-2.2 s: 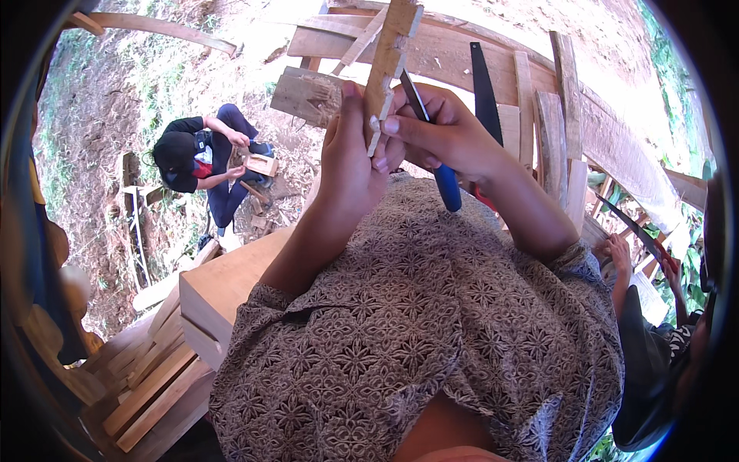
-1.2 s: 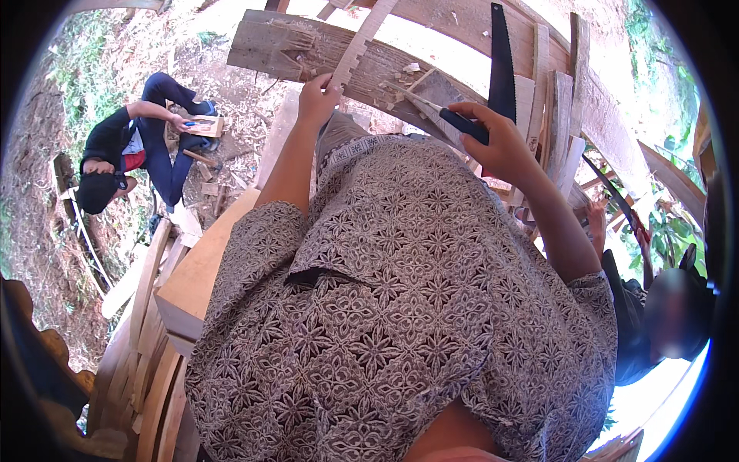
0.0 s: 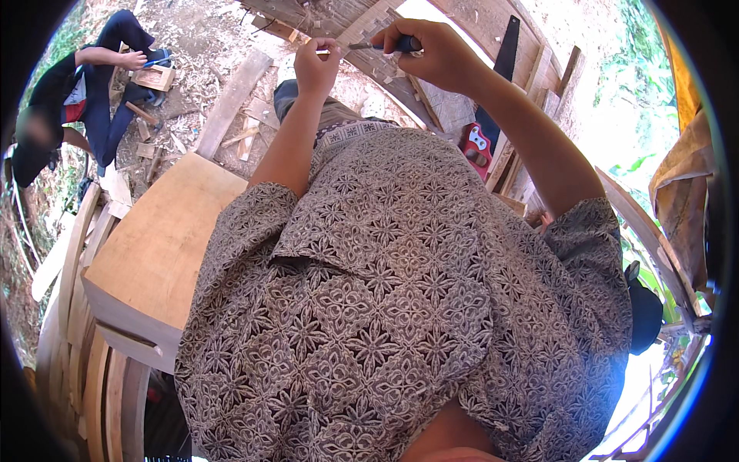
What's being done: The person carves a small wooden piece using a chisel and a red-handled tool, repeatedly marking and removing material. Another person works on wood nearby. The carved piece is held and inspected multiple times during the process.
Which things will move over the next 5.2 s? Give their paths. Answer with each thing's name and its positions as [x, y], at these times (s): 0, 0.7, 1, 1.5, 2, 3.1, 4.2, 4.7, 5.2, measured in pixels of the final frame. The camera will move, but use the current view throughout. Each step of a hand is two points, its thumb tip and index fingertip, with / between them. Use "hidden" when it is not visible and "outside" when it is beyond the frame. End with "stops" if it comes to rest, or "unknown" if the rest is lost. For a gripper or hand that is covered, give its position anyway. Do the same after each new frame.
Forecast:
notched wooden strip: [360, 23] [367, 23] [364, 23] [355, 29] [356, 28] [351, 24] [434, 19] stops
blue-handled chisel: [387, 45] [384, 37] [377, 32] [374, 29] [372, 32] [356, 48] [316, 13] [307, 13] [278, 6]
rectangular wooden block: [448, 106] [448, 106] [448, 106] [448, 106] [448, 106] hidden [440, 9] outside [432, 70]
left hand: [339, 49]/[331, 45] [339, 51]/[333, 47] [338, 51]/[331, 46] [340, 49]/[332, 44] [339, 47]/[333, 44] [334, 46]/[327, 37] [327, 25]/[320, 18] [323, 16]/[317, 6] [286, 3]/[283, 1]
right hand: [406, 56]/[394, 50] [391, 44]/[390, 30] [384, 35]/[382, 21] [379, 29]/[379, 14] [378, 35]/[379, 22] [352, 56]/[350, 44] [398, 7]/outside [335, 11]/outside [415, 74]/[429, 46]

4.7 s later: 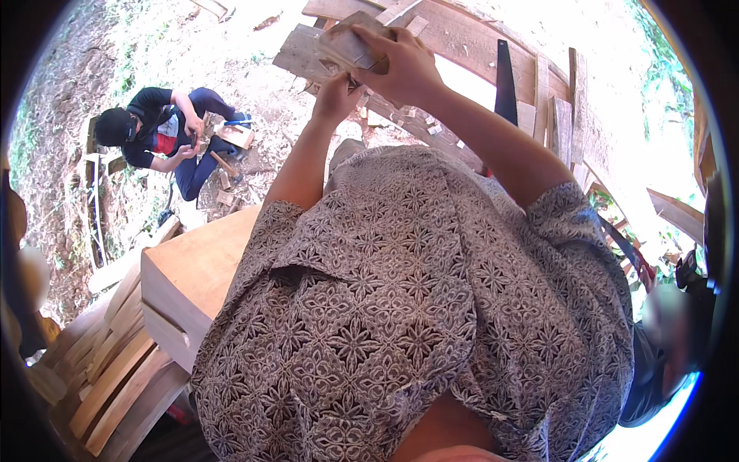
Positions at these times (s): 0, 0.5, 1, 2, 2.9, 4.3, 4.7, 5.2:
notched wooden strip: [398, 12] [398, 12] [398, 12] [535, 154] [501, 77] [516, 97] [487, 74] [491, 83]
blue-handled chisel: [351, 81] [329, 75] [335, 93] [499, 142] [448, 92] [476, 133] [449, 82] [449, 88]
rectangular wooden block: [356, 44] [458, 121] [459, 138] [521, 213] stops
left hand: [364, 82]/[359, 74] [334, 73]/[332, 72] [335, 87]/[334, 85] [499, 141]/[493, 128] [431, 68]/[443, 74] [476, 140]/[475, 120] [468, 83]/[467, 72] [471, 93]/[461, 76]
right hand: [358, 75]/[358, 30] [450, 127]/[461, 99] [443, 149]/[465, 124] [485, 169]/[478, 165] [446, 179]/[489, 150] [474, 154]/[467, 136] [447, 158]/[437, 140] [446, 164]/[427, 155]

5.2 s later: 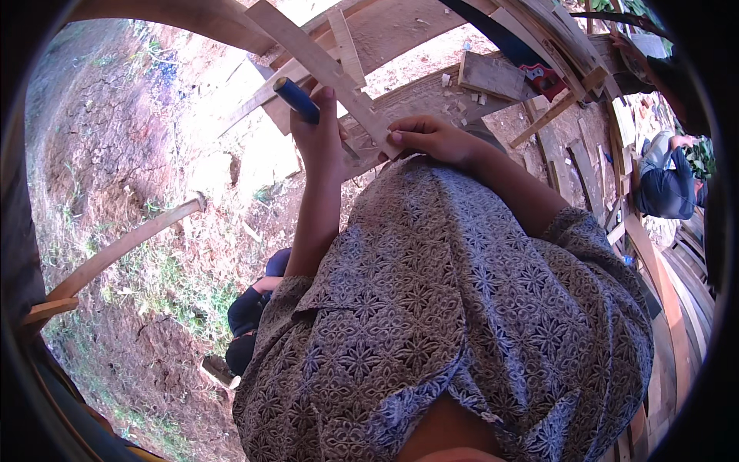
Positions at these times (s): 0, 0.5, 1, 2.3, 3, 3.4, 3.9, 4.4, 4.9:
notched wooden strip: [323, 69] [396, 77] [395, 67] [396, 73] [410, 102] [429, 103] [434, 72] [461, 64] [415, 61]
blue-handled chisel: [312, 114] [315, 118] [403, 103] [512, 71] outside outside outside stops
left hand: [330, 88]/[318, 85] [329, 104]/[324, 99] [400, 90]/[401, 80] [411, 104]/[391, 106] [430, 126]/[433, 123] [452, 122]/[444, 119] [475, 95]/[463, 89] [484, 114]/[475, 111] [481, 131]/[470, 125]
right hand: [392, 134]/[380, 145] [427, 120]/[429, 119] [436, 137]/[435, 135] [507, 89]/[508, 84] [486, 8]/outside [490, 9]/outside [505, 104]/[495, 98] [463, 4]/[457, 13] outside/[386, 1]

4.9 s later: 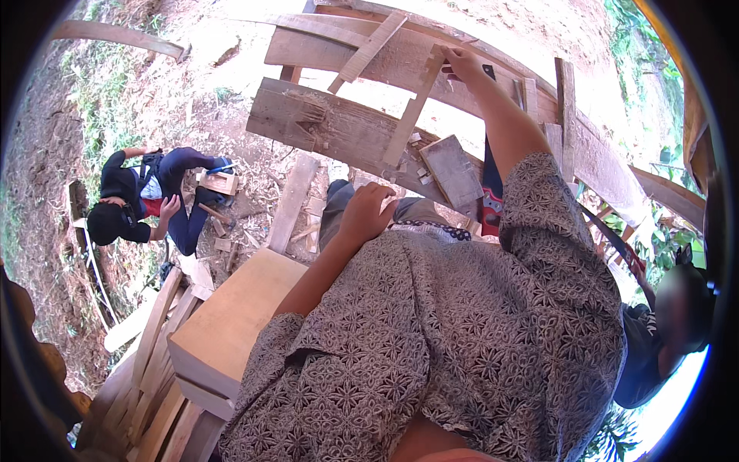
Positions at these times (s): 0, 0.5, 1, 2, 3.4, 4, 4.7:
notched wooden strip: [412, 110] [416, 94] [412, 82] [415, 85] [400, 93] [416, 106] [418, 100]
red-handled hand saw: [491, 167] [491, 167] [495, 154] [508, 162] [500, 153] [526, 155] [499, 143]
left hand: [395, 201]/[392, 190] [407, 140]/[400, 117] [403, 124]/[394, 105] [408, 120]/[393, 105] [403, 111]/[386, 98] [422, 108]/[407, 95] [422, 108]/[409, 98]
right hand: [444, 47]/[446, 52] [494, 215]/[497, 213] [499, 225]/[515, 229] [509, 235]/[511, 231] [536, 193]/[539, 189] [552, 190]/[561, 195] [549, 196]/[554, 199]

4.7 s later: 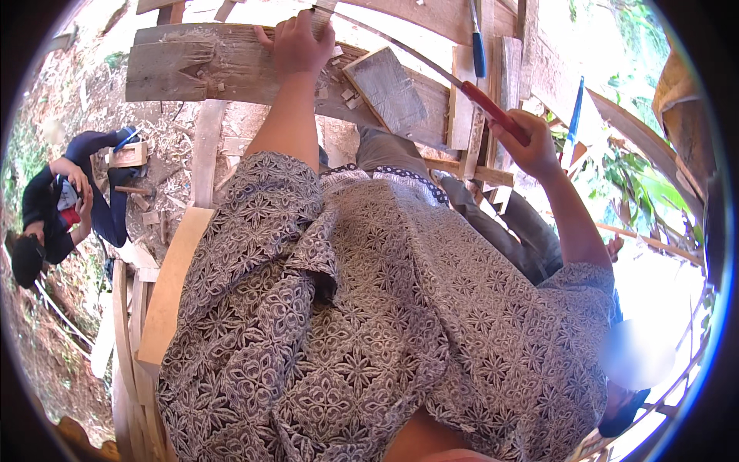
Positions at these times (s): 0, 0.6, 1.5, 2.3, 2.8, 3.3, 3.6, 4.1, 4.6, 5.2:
notched wooden strip: [323, 14] [290, 15] [229, 66] [189, 80] [221, 70] [308, 36] [325, 26] [336, 14] [316, 22] [242, 57]
red-handled hand saw: [433, 65] [416, 68] [371, 124] [328, 151] [317, 132] [397, 94] [399, 80] [427, 79] [413, 79] [364, 104]
left hand: [329, 23]/[311, 13] [293, 40]/[273, 39] [239, 94]/[218, 95] [198, 124]/[177, 122] [227, 115]/[208, 111] [305, 74]/[286, 63] [323, 60]/[303, 52] [331, 48]/[312, 42] [314, 52]/[293, 48] [249, 81]/[229, 79]
right hand: [497, 127]/[502, 130] [479, 121]/[492, 115] [462, 183]/[484, 173] [448, 230]/[469, 213] [413, 201]/[438, 190] [469, 155]/[495, 163] [473, 139]/[503, 153] [487, 135]/[506, 142] [470, 130]/[489, 135] [434, 160]/[452, 155]

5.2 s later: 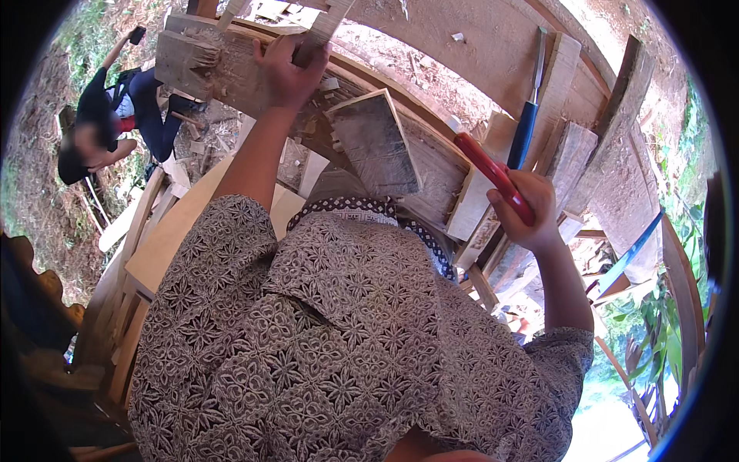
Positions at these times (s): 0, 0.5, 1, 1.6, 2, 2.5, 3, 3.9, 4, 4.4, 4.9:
notched wooden strip: [328, 23] [319, 27] [330, 20] [339, 20] [343, 19] [385, 4] [427, 1] outside outside outside [411, 0]
red-handled hand saw: [436, 111] [388, 84] [403, 94] [445, 110] [442, 105] [450, 87] [492, 87] [479, 95] [476, 91] [463, 77] [443, 60]
left hand: [329, 49]/[309, 42] [320, 53]/[303, 47] [332, 47]/[314, 36] [342, 45]/[322, 34] [345, 45]/[326, 34] [375, 43]/[359, 33] [412, 39]/[399, 35] [391, 37]/[370, 20] [385, 36]/[366, 21] [386, 39]/[367, 26] [398, 43]/[380, 31]
right hand: [488, 197]/[508, 199] [453, 164]/[468, 166] [465, 181]/[489, 191] [511, 200]/[523, 198] [500, 187]/[520, 198] [504, 172]/[531, 188] [547, 184]/[574, 213] [514, 155]/[527, 161] [512, 149]/[525, 154] [509, 136]/[524, 140] [490, 122]/[508, 129]

